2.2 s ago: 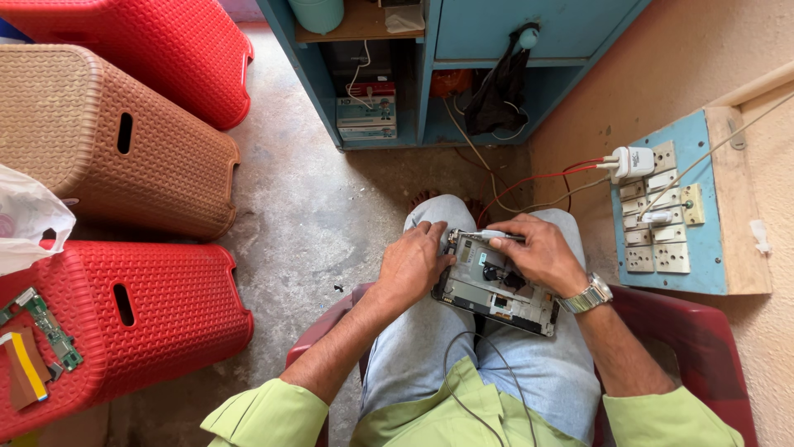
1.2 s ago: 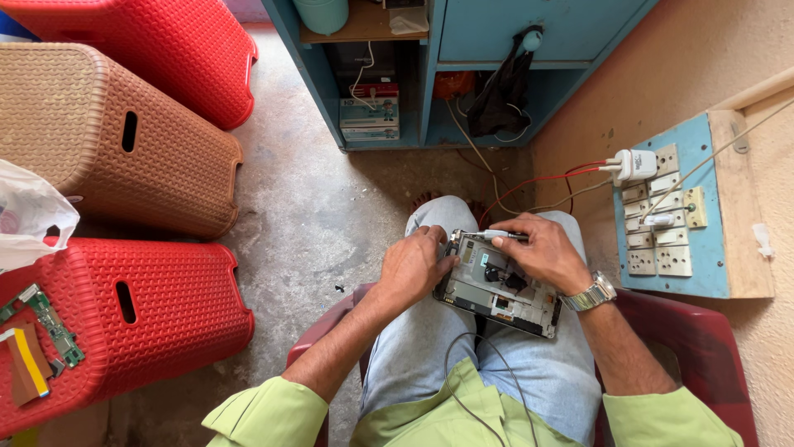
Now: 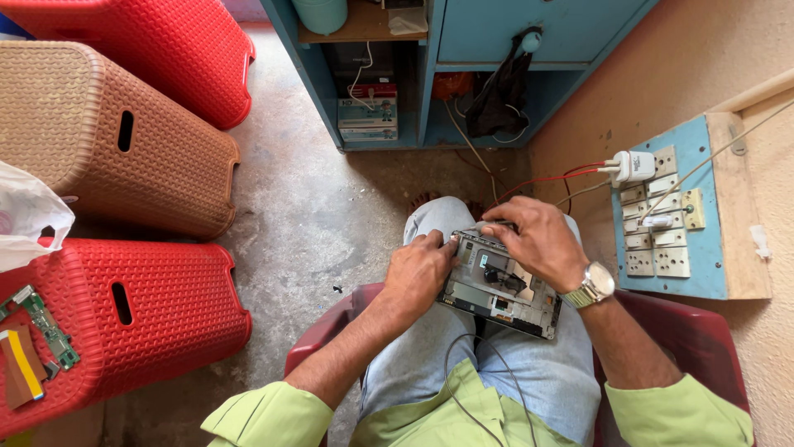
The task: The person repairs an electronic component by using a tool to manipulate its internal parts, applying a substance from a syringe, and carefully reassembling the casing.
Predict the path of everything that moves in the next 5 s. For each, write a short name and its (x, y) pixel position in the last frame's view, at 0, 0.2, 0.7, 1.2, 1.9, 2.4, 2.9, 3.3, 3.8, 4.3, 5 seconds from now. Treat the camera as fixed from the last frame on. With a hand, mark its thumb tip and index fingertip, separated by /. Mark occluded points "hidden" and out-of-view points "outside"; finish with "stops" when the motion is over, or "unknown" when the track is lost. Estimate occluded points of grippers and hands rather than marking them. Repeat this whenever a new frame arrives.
left hand: (456, 261)/(454, 240) (457, 261)/(452, 243) (456, 259)/(452, 244) (452, 259)/(450, 247) stops
right hand: (485, 229)/(489, 219) (479, 229)/(483, 219) (474, 229)/(478, 222) (471, 226)/(475, 219) (477, 227)/(467, 225) (466, 233)/(479, 228) (464, 230)/(474, 220) (466, 236)/(471, 224) (464, 231)/(474, 221) (464, 229)/(463, 222) (461, 231)/(465, 215)

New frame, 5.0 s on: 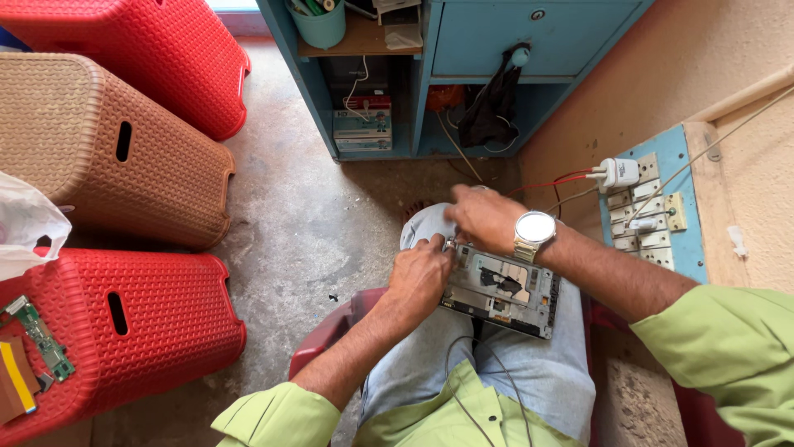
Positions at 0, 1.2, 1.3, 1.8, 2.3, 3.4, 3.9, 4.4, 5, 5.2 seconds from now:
opened tablet with grey metal frame: (500, 289) (499, 284) (500, 285) (500, 285) (499, 285) (484, 280) (484, 280) (484, 280) (497, 283) (495, 289)
silver precision screwdriver: hidden hidden hidden hidden hidden (522, 228) (518, 301) (553, 272) (512, 217) (504, 213)
left hand: (442, 265)/(446, 257) (454, 261)/(446, 252) (455, 262)/(447, 255) (427, 249)/(452, 245) (423, 250)/(450, 244) (459, 198)/(454, 197) unknown
right hand: (458, 235)/(461, 220) (464, 233)/(464, 219) (464, 232)/(466, 221) (470, 234)/(468, 220) (473, 234)/(464, 220) (524, 235)/(520, 225) (533, 300)/(517, 293) (558, 280)/(543, 273) (504, 219)/(502, 219) (498, 210)/(506, 198)

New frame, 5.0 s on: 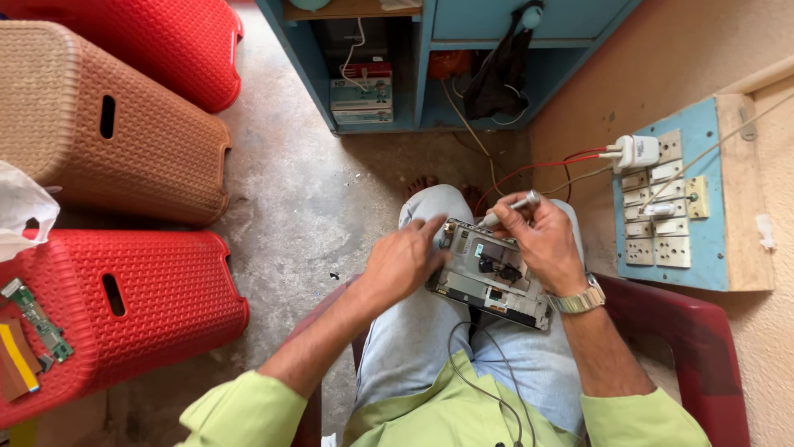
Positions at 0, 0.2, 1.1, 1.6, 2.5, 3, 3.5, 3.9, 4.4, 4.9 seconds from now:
silver precision screwdriver: (509, 209) (501, 204) (490, 207) (500, 205) (483, 212) (478, 215) (493, 210) (465, 233) (460, 235) (458, 236)
left hand: (448, 255)/(441, 219) (448, 236)/(448, 228) (448, 229)/(450, 222) (440, 231)/(445, 227) (446, 272)/(434, 245) (441, 269)/(432, 243) (444, 272)/(427, 249) (430, 310)/(437, 275) stops
right hand: (500, 211)/(498, 210) (494, 201)/(503, 188) (486, 198)/(501, 178) (504, 194)/(517, 177) (475, 206)/(491, 187) (473, 205)/(485, 190) (486, 209)/(498, 188) (454, 241)/(464, 216) (452, 241)/(461, 217) (443, 242)/(468, 229)

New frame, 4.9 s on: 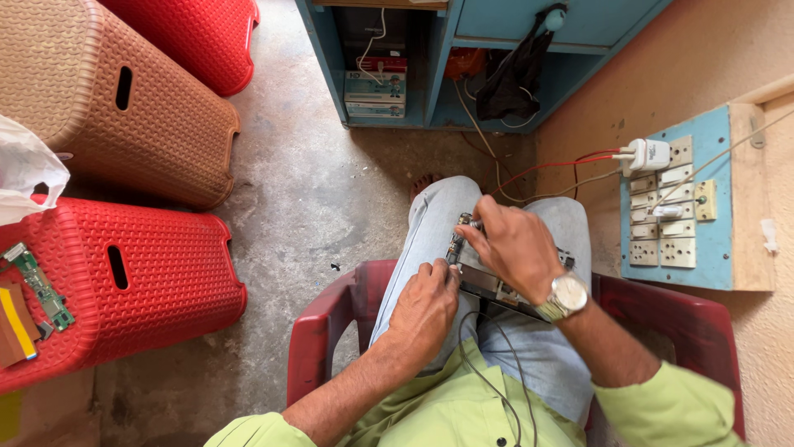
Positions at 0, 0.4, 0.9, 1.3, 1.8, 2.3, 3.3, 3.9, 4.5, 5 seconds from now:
silver precision screwdriver: (473, 226) hidden hidden hidden hidden hidden (495, 227) (553, 207) (537, 272) (576, 250)
left hand: (442, 297)/(448, 267) (440, 297)/(445, 270) (443, 298)/(447, 273) (439, 303)/(448, 277) (436, 306)/(448, 273) (439, 300)/(446, 275) (452, 269)/(445, 246) (487, 177)/(483, 172) unknown
right hand: (458, 231)/(483, 220) (459, 236)/(457, 223) (466, 234)/(469, 229) (468, 241)/(471, 236) (470, 241)/(465, 230) (467, 243)/(463, 228) (498, 235)/(489, 223) (555, 223)/(552, 208) (540, 277)/(538, 267) (560, 260)/(567, 245)

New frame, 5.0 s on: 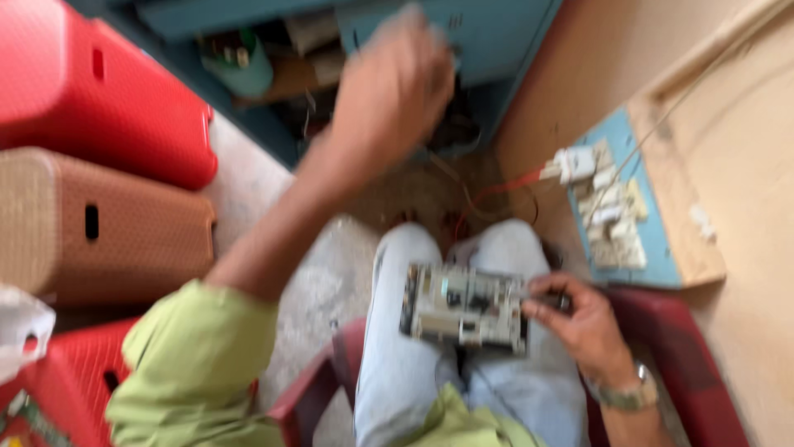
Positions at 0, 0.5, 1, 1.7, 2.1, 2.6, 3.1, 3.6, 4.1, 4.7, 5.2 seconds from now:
opened tablet with grey metal frame: (465, 308) (465, 308) (482, 319) (487, 317) (486, 316) (485, 317) (479, 318) stops
silver precision screwdriver: (543, 299) (511, 322) (479, 310) (469, 311) (473, 310) (471, 306) (482, 303) (481, 276) (479, 271) (499, 274) (487, 290)
small black plastic strip: hidden hidden (427, 309) (432, 301) (431, 297) (429, 296) (416, 292) (430, 315) (453, 309) stops
left hand: (434, 81)/(424, 84) (420, 339)/(411, 310) (410, 339)/(408, 330) (438, 318)/(418, 319) (429, 325)/(421, 322) (422, 326)/(420, 321) (409, 307)/(408, 306) (428, 318)/(437, 328) (436, 330)/(443, 322) (425, 320)/(429, 311) (416, 320)/(421, 303)
right hand: (530, 311)/(535, 294) (512, 330)/(509, 315) (484, 322)/(482, 303) (470, 320)/(468, 301) (477, 321)/(474, 302) (474, 314)/(471, 298) (482, 310)/(476, 295) (495, 288)/(473, 291) (470, 282)/(470, 292) (505, 285)/(487, 298) (479, 310)/(470, 304)

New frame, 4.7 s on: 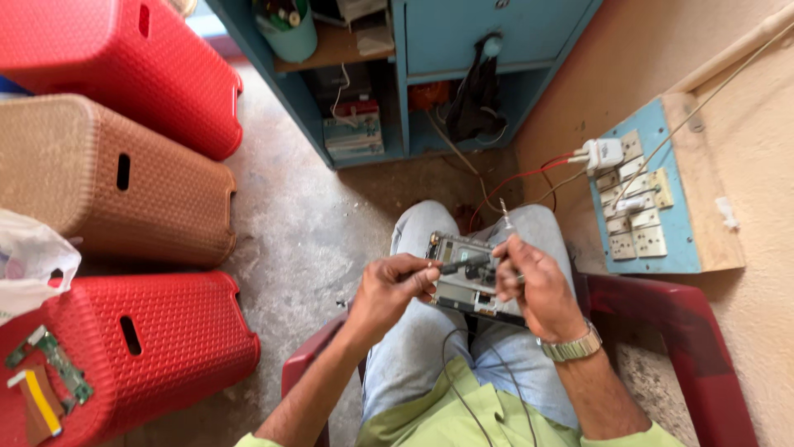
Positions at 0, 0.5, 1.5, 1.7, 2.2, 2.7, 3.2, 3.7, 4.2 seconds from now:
silver precision screwdriver: (510, 232) (498, 247) (521, 266) (521, 265) (534, 259) (529, 249) (528, 262) (527, 265) (560, 242)
small black plastic strip: (464, 263) (461, 261) (420, 92) outside hidden hidden hidden hidden hidden
left hand: (435, 273)/(439, 266) (428, 269)/(436, 252) (369, 92)/(376, 91) outside outside (400, 131)/(392, 132) (432, 270)/(436, 253) (434, 262)/(432, 253) (440, 264)/(438, 254)
right hand: (516, 243)/(497, 257) (489, 265)/(479, 261) (513, 278)/(500, 274) (514, 279)/(501, 275) (527, 273)/(513, 270) (538, 261)/(517, 271) (531, 277)/(516, 279) (531, 280)/(517, 281) (537, 259)/(559, 247)

